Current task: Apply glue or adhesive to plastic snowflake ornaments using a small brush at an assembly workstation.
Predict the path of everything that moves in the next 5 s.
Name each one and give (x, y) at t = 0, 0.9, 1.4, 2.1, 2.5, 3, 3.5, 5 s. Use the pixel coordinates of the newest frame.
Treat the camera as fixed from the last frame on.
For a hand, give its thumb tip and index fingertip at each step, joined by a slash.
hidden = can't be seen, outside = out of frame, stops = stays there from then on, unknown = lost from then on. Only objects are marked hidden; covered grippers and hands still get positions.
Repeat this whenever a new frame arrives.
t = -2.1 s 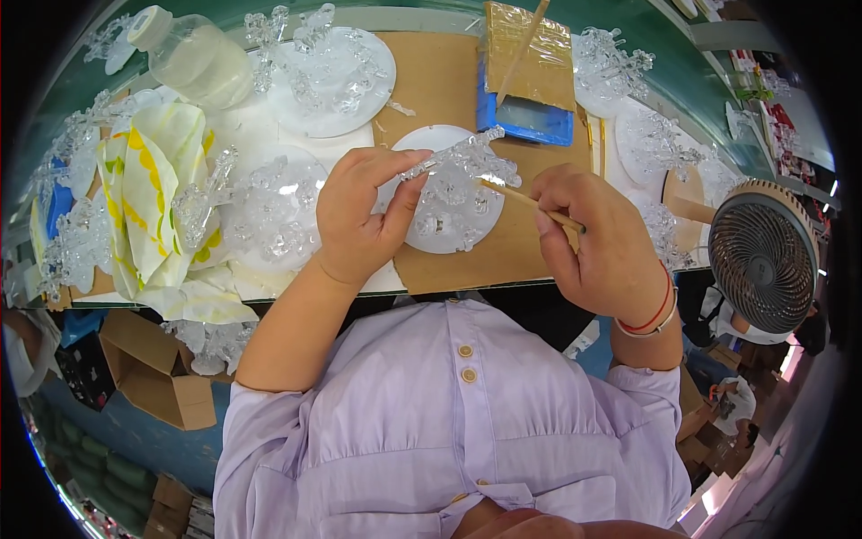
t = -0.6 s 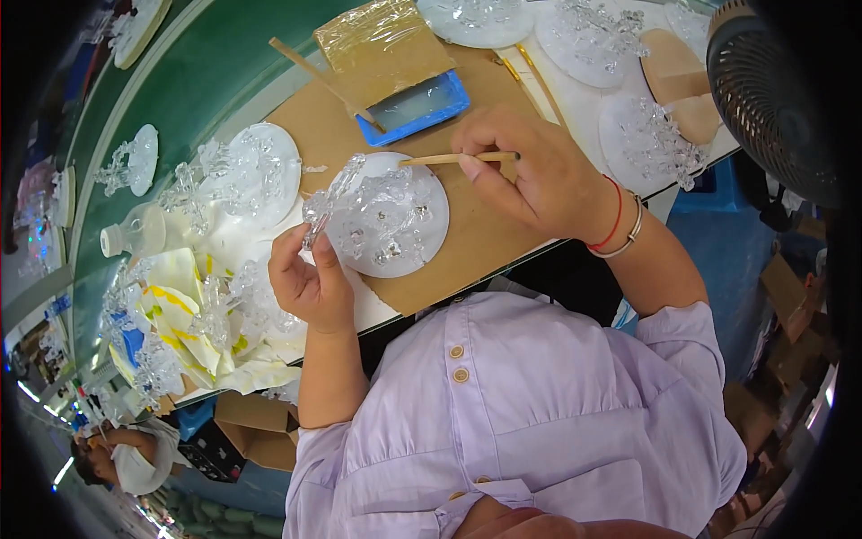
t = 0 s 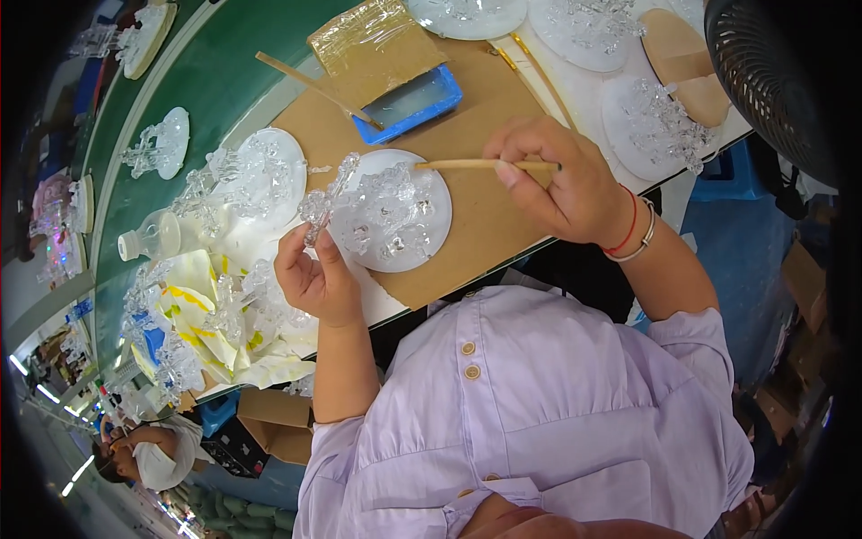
small wooden glue brush: (485, 164) (501, 226) (540, 207) (597, 155) (622, 139) (620, 103) (606, 106) (606, 132)
clear snowflake ornament on white round base: (162, 146) (162, 146) (162, 146) (263, 40) (130, 64) (173, 427) (222, 390) (141, 316)
left hand: (322, 235)/(300, 229) (322, 231)/(302, 224) (299, 257)/(275, 237) (244, 39)/(234, 35) (93, 111)/(87, 115) (163, 449)/(159, 450) (207, 405)/(205, 410) (151, 324)/(147, 327)
right hand: (508, 171)/(512, 162) (519, 226)/(518, 223) (574, 208)/(581, 197) (664, 159)/(662, 158) (699, 161)/(691, 153) (709, 137)/(696, 128) (703, 137)/(688, 132) (697, 156)/(682, 149)

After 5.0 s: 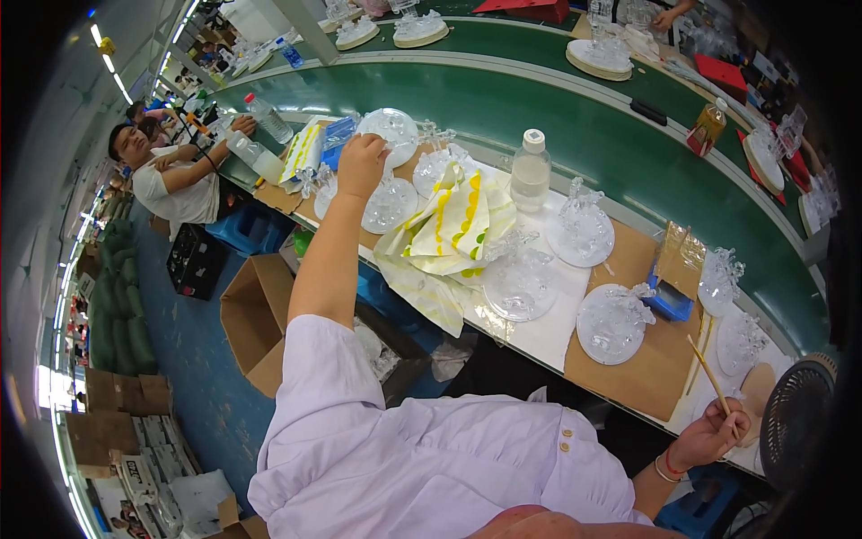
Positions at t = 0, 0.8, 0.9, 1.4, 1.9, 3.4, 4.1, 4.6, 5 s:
small wooden glue brush: (714, 385) (701, 398) (700, 403) (658, 396) (646, 392) (667, 373) (674, 371) (672, 375) (664, 390)
clear snowflake ornament on white round base: (613, 321) (613, 321) (613, 321) (617, 324) (614, 322) (606, 334) stops
clear snowflake ornament on white round base: (388, 136) (408, 142) stops
left hand: (387, 149)/(383, 145) (445, 219)/(450, 197) (511, 297)/(523, 278) (618, 308)/(641, 291) (612, 300)/(638, 288) (598, 329)/(619, 310) (590, 328)/(608, 302) stops
right hand: (736, 419)/(732, 414) (726, 429)/(726, 425) (725, 435)/(725, 431) (666, 411)/(673, 411) (649, 402)/(657, 401) (674, 376)/(678, 377) (678, 375)/(683, 375) (676, 378)/(681, 378) (666, 392)/(672, 394)

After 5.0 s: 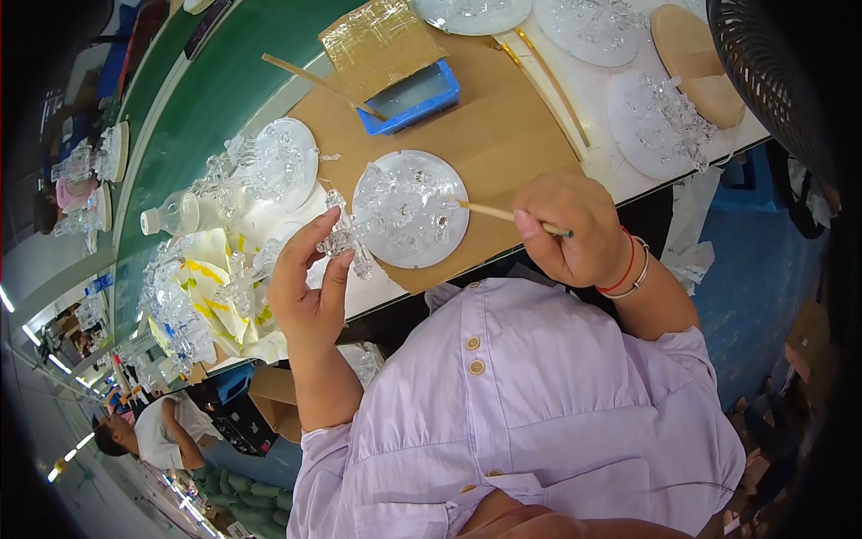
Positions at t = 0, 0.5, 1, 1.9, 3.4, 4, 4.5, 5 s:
small wooden glue brush: (513, 217) (515, 228) (518, 217) (555, 94) (510, 180) (515, 194) (500, 223) (525, 212)
left hand: (350, 249)/(326, 219) (359, 258)/(335, 229) (361, 256)/(337, 227) (359, 250)/(329, 232) (370, 249)/(339, 223) (369, 246)/(338, 223) unknown
right hand: (523, 211)/(530, 214) (528, 220)/(534, 222) (532, 207)/(538, 203) (614, 83)/(617, 86) (528, 165)/(537, 167) (533, 180)/(539, 185) (517, 212)/(523, 214) (543, 198)/(549, 204)

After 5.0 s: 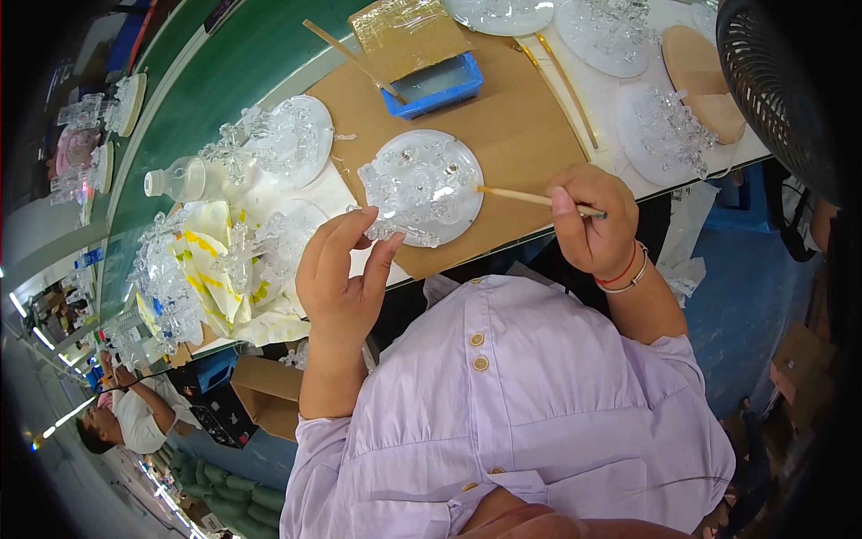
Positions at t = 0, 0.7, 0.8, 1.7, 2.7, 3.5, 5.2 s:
small wooden glue brush: (539, 199) (536, 204) (539, 196) (536, 217) (549, 90) (546, 142) (486, 194)
clear snowflake ornament on white round base: (420, 190) (426, 193) (429, 196) (423, 204) (405, 192) stops
left hand: (397, 234)/(372, 209) (391, 239)/(383, 219) (397, 242)/(388, 223) (402, 248)/(393, 236) (410, 216)/(394, 209) (402, 235)/(388, 215) (399, 237)/(387, 223)
right hand: (557, 188)/(563, 193) (553, 193)/(561, 195) (554, 186)/(561, 188) (545, 211)/(555, 218) (575, 84)/(581, 91) (577, 129)/(583, 129) (502, 178)/(507, 179)

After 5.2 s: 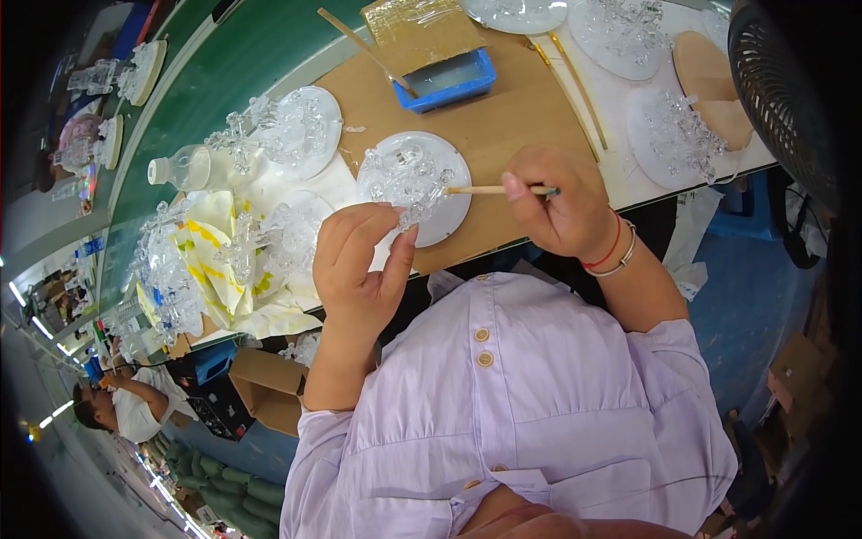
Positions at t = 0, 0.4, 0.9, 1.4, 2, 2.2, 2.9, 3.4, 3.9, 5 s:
small wooden glue brush: (498, 190) (516, 190) (513, 205) (513, 219) (502, 58) (492, 60) (551, 150) (517, 168) (512, 161) (522, 183)
left hand: (408, 231)/(397, 216) (410, 228)/(398, 214) (395, 262)/(371, 211) (430, 255)/(409, 215) (420, 237)/(414, 218) (416, 228)/(408, 210) (419, 221)/(413, 201) unknown
right hand: (514, 175)/(520, 176) (530, 177)/(537, 178) (526, 192)/(535, 198) (526, 210)/(532, 212) (508, 48)/(515, 43) (493, 47)/(502, 44) (591, 139)/(595, 144) (539, 167)/(540, 164) (534, 163)/(533, 161) (542, 181)/(541, 180)

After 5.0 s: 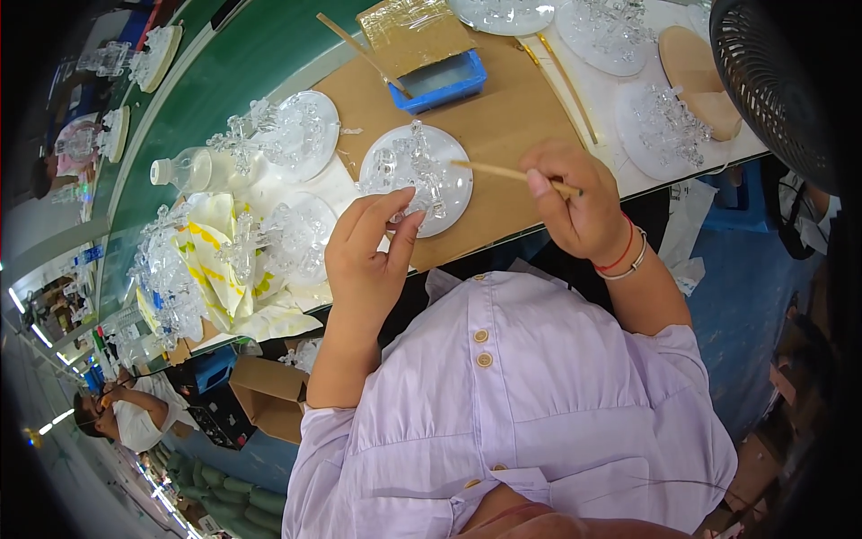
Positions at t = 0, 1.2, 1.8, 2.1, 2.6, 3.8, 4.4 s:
small wooden glue brush: (513, 175) (517, 211) (528, 190) (535, 184) (531, 201) (547, 219) (590, 180)
clear snowflake ornament on white round base: (416, 178) (428, 174) (429, 174) (434, 177) (436, 179) hidden (454, 184)
left hand: (418, 214)/(410, 192) (429, 196)/(427, 185) (435, 219)/(432, 182) (446, 218)/(441, 186) (450, 218)/(442, 185) unknown
right hand: (533, 174)/(532, 172) (533, 205)/(534, 203) (549, 190)/(551, 191) (553, 184)/(553, 183) (552, 198)/(553, 200) (563, 216)/(566, 218) (610, 191)/(610, 191)

